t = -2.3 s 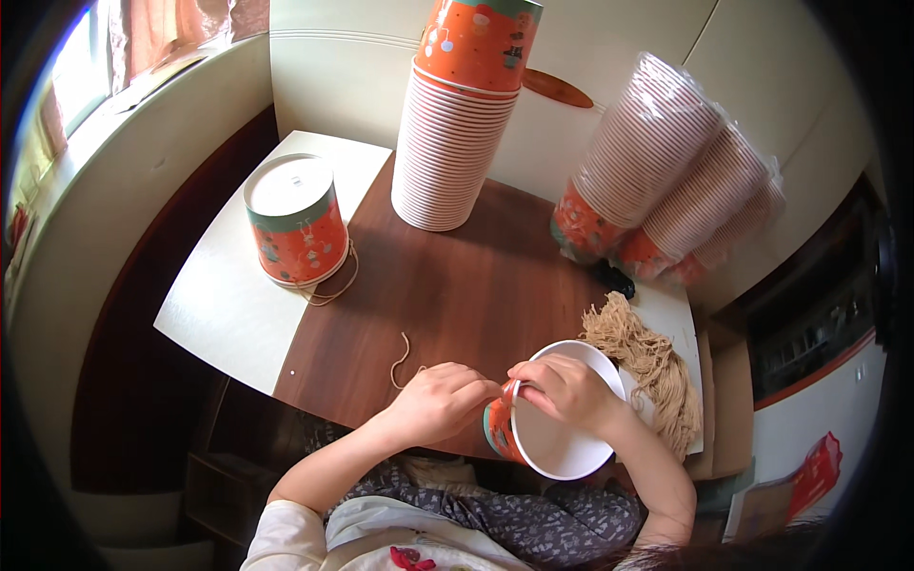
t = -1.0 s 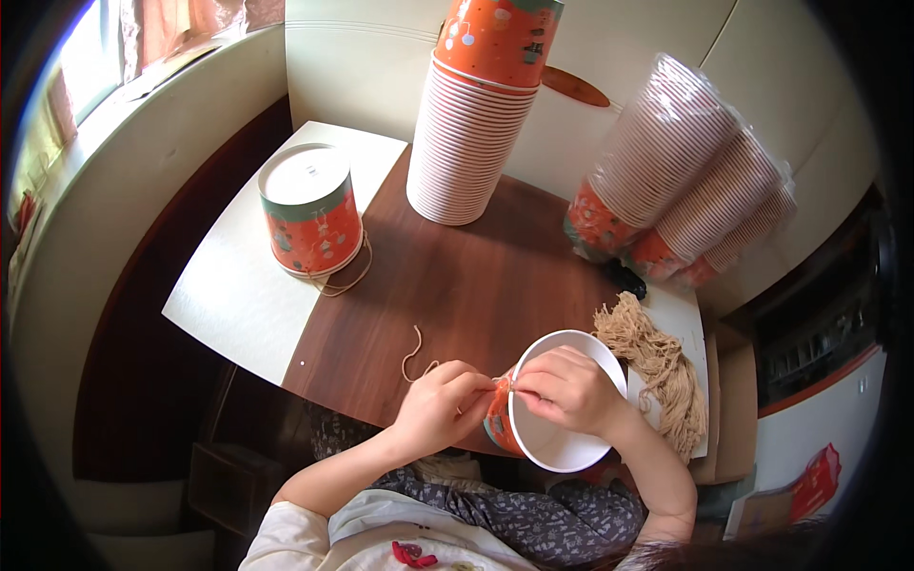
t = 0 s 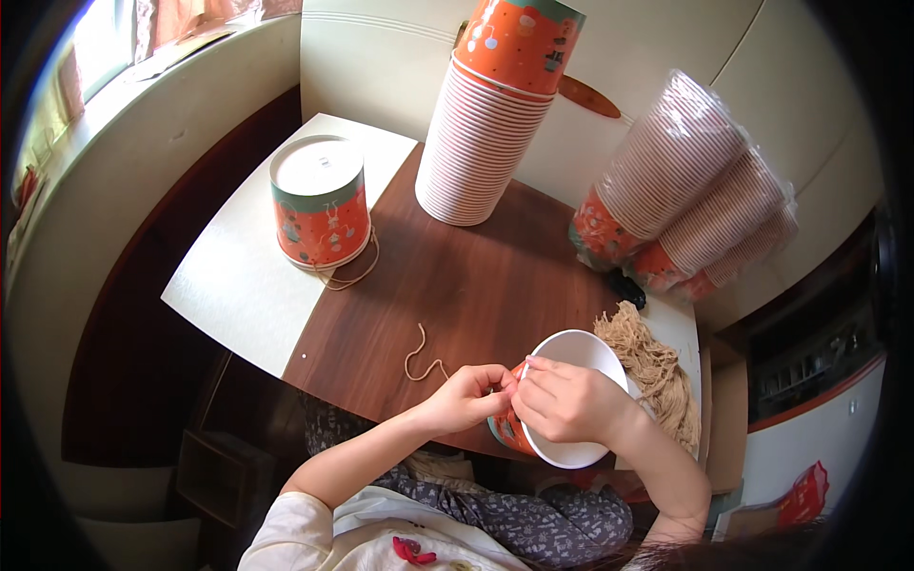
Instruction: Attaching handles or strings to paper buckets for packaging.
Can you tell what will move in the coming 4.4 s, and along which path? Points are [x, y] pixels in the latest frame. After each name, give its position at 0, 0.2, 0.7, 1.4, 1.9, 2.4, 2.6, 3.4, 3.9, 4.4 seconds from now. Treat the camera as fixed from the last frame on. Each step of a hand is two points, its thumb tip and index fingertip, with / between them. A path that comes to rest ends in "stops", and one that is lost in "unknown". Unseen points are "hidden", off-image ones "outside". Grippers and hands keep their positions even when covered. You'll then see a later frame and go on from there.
orange paper bucket with white inside: [563, 400] [564, 394] [563, 393] [577, 404] [592, 397] stops
piece of tan twine: [426, 374] [428, 374] [428, 374] [438, 370] [467, 386] [533, 347] [530, 372] [529, 374] [540, 374] [533, 377]
left hand: [513, 395]/[514, 400] [515, 396]/[516, 397] [513, 396]/[513, 396] [505, 413]/[505, 404] [509, 410]/[502, 415] [517, 326]/[518, 313] [527, 407]/[515, 392] [512, 423]/[510, 425] [530, 391]/[540, 381] [526, 379]/[537, 379]
right hand: [533, 402]/[530, 394] [536, 391]/[532, 384] [540, 399]/[528, 391] [532, 410]/[539, 384] [532, 417]/[533, 399] [586, 351]/[577, 365] [585, 350]/[573, 364] [573, 360]/[559, 369] [569, 369]/[555, 372] [541, 400]/[532, 353]

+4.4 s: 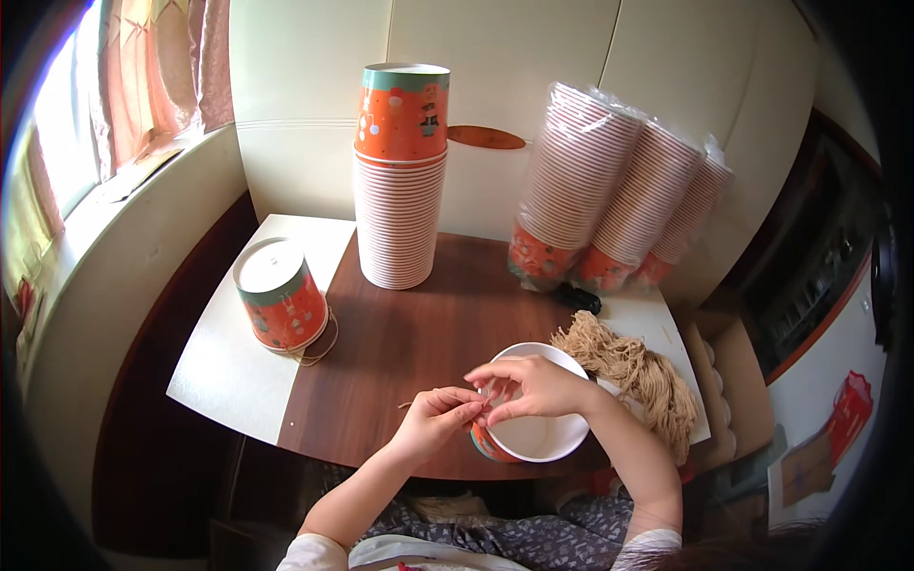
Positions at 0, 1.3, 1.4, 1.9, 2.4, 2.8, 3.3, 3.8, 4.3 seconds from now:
piece of tan twine: [477, 400] [464, 410] [465, 410] [460, 408] [456, 408] [470, 392] [468, 390] [445, 413] [456, 381]
left hand: [473, 402]/[485, 401] [468, 416]/[458, 405] [471, 419]/[459, 406] [471, 414]/[457, 403] [457, 414]/[454, 394] [442, 413]/[447, 400] [428, 423]/[435, 410] [451, 392]/[442, 372] [466, 405]/[469, 394]
right hand: [486, 417]/[469, 379] [497, 426]/[494, 419] [496, 419]/[495, 413] [492, 411]/[491, 408] [485, 410]/[479, 389] [488, 400]/[491, 400] [511, 371]/[504, 374] [461, 403]/[456, 394] [460, 385]/[452, 388]

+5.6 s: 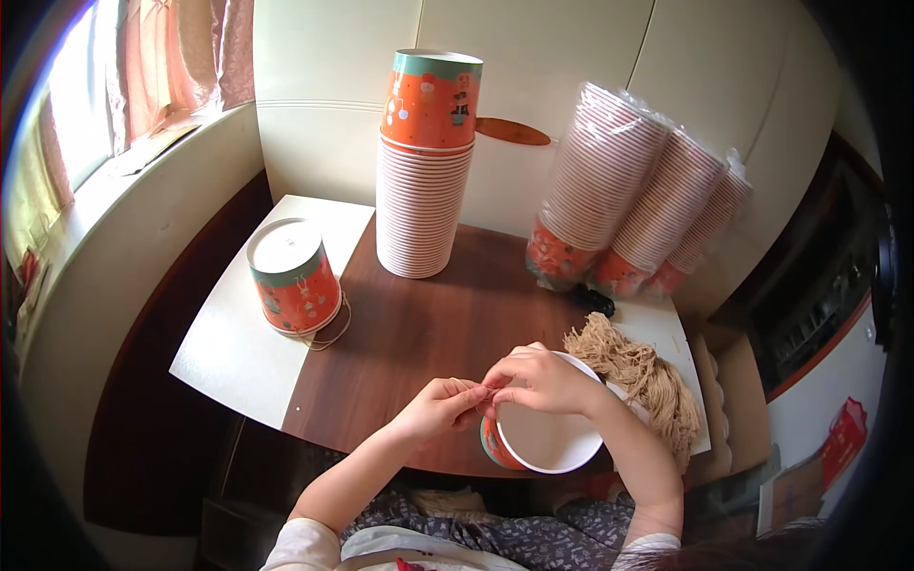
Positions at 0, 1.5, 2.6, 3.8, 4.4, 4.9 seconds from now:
left hand: [484, 387]/[495, 406] [478, 387]/[491, 386] [486, 391]/[483, 383] [489, 406]/[483, 397] [488, 396]/[490, 389] [485, 396]/[482, 393]
right hand: [498, 401]/[488, 384] [501, 414]/[505, 410] [491, 402]/[489, 394] [496, 394]/[496, 387] stops

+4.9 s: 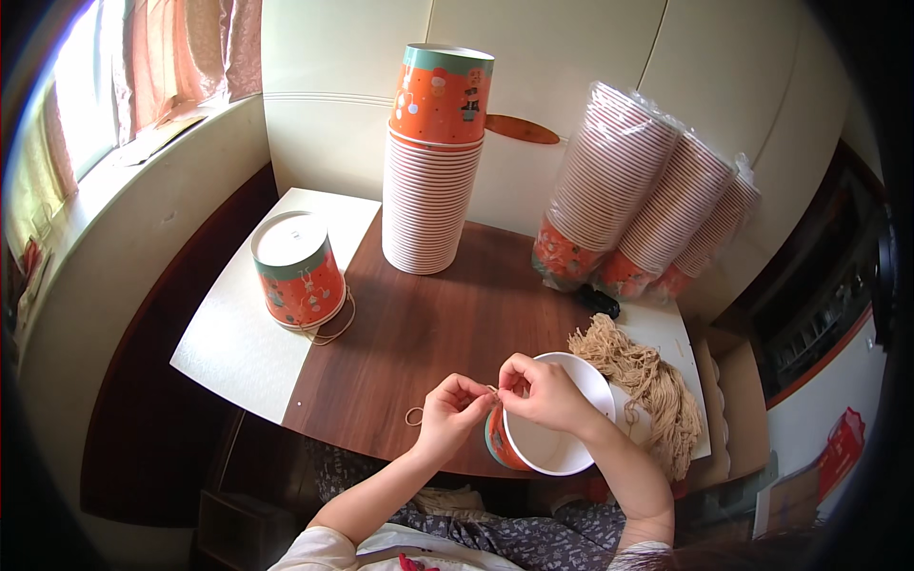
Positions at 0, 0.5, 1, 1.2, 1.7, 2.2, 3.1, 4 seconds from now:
left hand: [489, 395]/[486, 391] [486, 395]/[472, 389] [495, 397]/[481, 399] [492, 397]/[476, 396] [488, 396]/[473, 395] [487, 399]/[475, 398] [504, 386]/[495, 376] [473, 377]/[469, 373]
right hand: [500, 394]/[507, 387] [504, 397]/[506, 391] [506, 401]/[510, 401] [506, 400]/[512, 395] [508, 403]/[515, 396] [512, 424]/[513, 419] [502, 432]/[503, 428] [500, 378]/[504, 373]

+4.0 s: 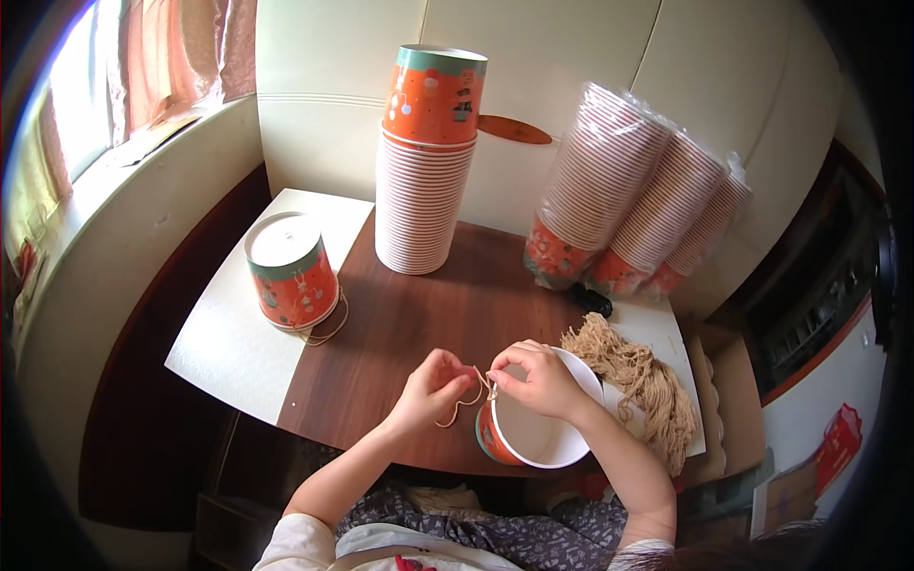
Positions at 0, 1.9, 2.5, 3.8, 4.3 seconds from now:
left hand: [467, 375]/[463, 371] [484, 399]/[481, 392] [487, 402]/[486, 392] [491, 377]/[483, 367] [486, 363]/[479, 353]
right hand: [494, 376]/[498, 371] [506, 398]/[506, 392] [506, 393]/[500, 379] [494, 370]/[492, 366] [488, 368]/[490, 364]

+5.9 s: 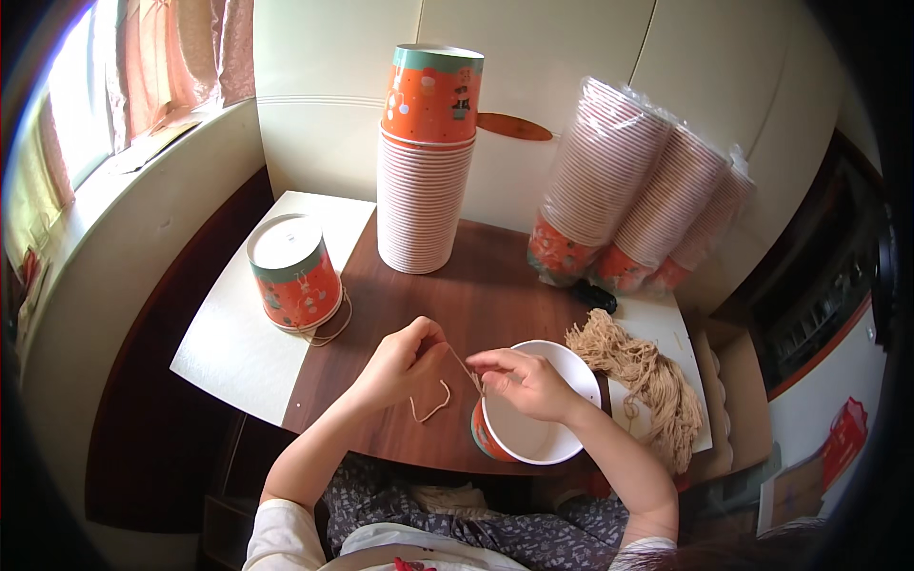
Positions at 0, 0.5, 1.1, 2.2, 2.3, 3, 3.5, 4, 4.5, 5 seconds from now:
piece of tan twine: [456, 360] [470, 396] [469, 394] [484, 398] [483, 399] [477, 397] [476, 400] [475, 396] [471, 404] [476, 399]
left hand: [442, 349]/[437, 343] [463, 401]/[456, 395] [473, 403]/[477, 385] [476, 412]/[482, 399] [474, 412]/[480, 399] [470, 400]/[467, 396] stops
right hand: [485, 380]/[479, 372] [482, 377]/[477, 376] [494, 427]/[502, 395] [489, 409]/[490, 401] [489, 409]/[489, 400] [488, 409]/[492, 404] [490, 411]/[491, 405] [487, 406]/[491, 400] stops

